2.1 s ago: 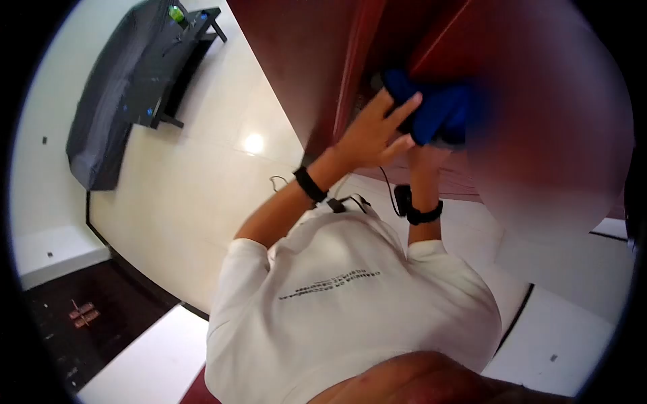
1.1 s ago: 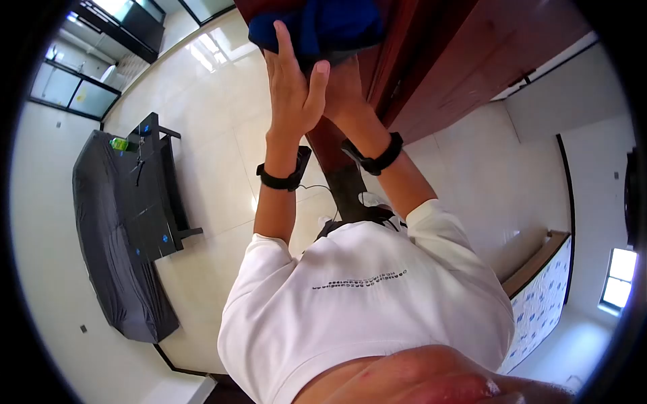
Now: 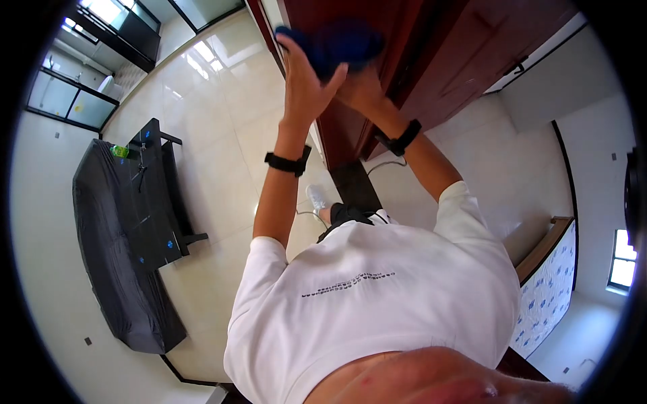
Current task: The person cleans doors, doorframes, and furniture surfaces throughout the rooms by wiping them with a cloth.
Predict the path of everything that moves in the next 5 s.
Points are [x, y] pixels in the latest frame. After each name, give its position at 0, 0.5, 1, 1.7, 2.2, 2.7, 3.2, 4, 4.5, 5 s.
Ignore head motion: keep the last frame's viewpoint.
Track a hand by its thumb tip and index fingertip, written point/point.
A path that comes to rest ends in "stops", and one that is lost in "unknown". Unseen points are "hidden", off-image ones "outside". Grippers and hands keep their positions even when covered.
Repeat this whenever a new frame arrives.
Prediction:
blue and grey cloth: [336, 47] [380, 75] [335, 74] [333, 105] [327, 63] [307, 99] [342, 74] [327, 122] [342, 93] [339, 136]
left hand: [346, 65]/[281, 33] [372, 93]/[366, 64] [302, 78]/[308, 64] [319, 113]/[318, 117] [302, 64]/[311, 75] [301, 90]/[306, 100] [296, 68]/[304, 74] [316, 107]/[320, 121] [307, 79]/[325, 101] [317, 118]/[319, 124]
right hand: [326, 76]/[325, 52] [362, 90]/[370, 71] [331, 86]/[344, 64] [317, 90]/[325, 89] [327, 54]/[330, 49] [317, 89]/[323, 88] [350, 70]/[365, 66] [330, 121]/[341, 120] [388, 73]/[389, 65] [350, 125]/[342, 123]

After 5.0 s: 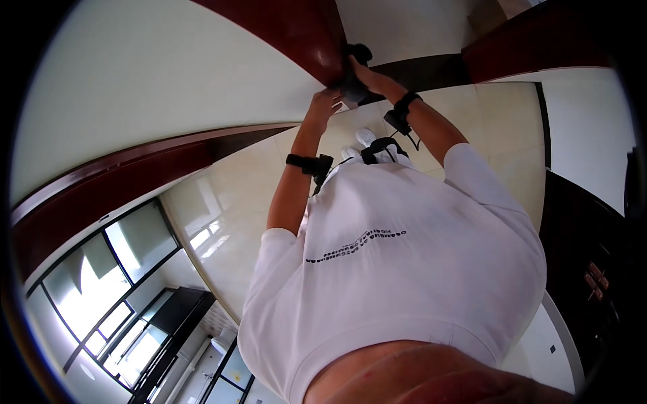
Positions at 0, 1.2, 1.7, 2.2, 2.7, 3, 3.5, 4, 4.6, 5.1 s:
blue and grey cloth: [354, 73] [333, 31] [352, 62] [334, 35] [368, 48] [353, 44] [496, 109] [553, 88] hidden [576, 41]
left hand: [337, 87]/[342, 88] [338, 83]/[338, 66] [357, 100]/[342, 70] [340, 81]/[334, 43] [343, 89]/[331, 61] [348, 109]/[338, 88] [479, 92]/[484, 78] [536, 49]/[534, 50] unknown
right hand: [347, 56]/[336, 69] [323, 24]/[317, 22] [344, 69]/[338, 65] [338, 47]/[334, 30] [332, 55]/[329, 47] [327, 55]/[319, 48] [503, 147]/[507, 128] [573, 107]/[577, 101] unknown

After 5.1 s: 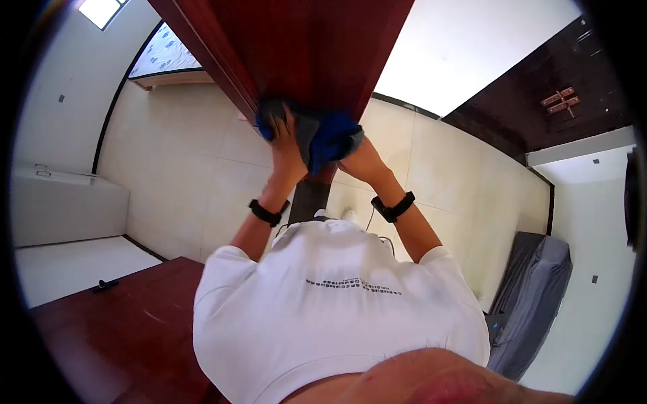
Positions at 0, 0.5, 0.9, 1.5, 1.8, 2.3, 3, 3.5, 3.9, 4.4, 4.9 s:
blue and grey cloth: [311, 132] [309, 101] [314, 115] [304, 90] [298, 116] [348, 122] [471, 148] [495, 118] [515, 86] [506, 69] [515, 40]
left hand: [310, 138]/[297, 111] [278, 83]/[266, 58] [309, 137]/[305, 117] [279, 101]/[279, 91] [305, 112]/[309, 96] [358, 147]/[365, 128] [457, 133]/[464, 125] [495, 105]/[504, 102] [516, 99]/[516, 88] [500, 68]/[496, 57] [509, 32]/[502, 32]
right hand: [341, 153]/[332, 143] [348, 108]/[353, 95] [342, 102]/[344, 106] [358, 103]/[348, 106] [359, 106]/[362, 102] [361, 135]/[365, 128] [470, 157]/[478, 144] [496, 141]/[500, 133] [522, 93]/[519, 90] [515, 76]/[512, 79] [518, 42]/[515, 50]

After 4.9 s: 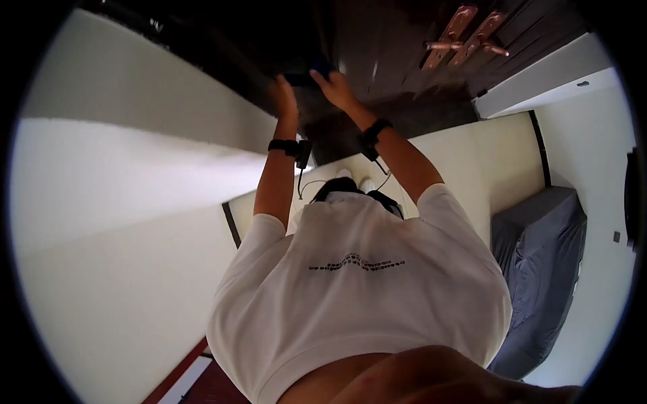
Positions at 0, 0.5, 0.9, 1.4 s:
blue and grey cloth: [303, 66] [273, 54] [239, 28] outside
left hand: [274, 75]/[273, 76] [277, 74]/[274, 73] [244, 51]/[220, 46] outside
right hand: [305, 72]/[319, 85] [277, 66]/[292, 57] [248, 32]/[253, 23] outside

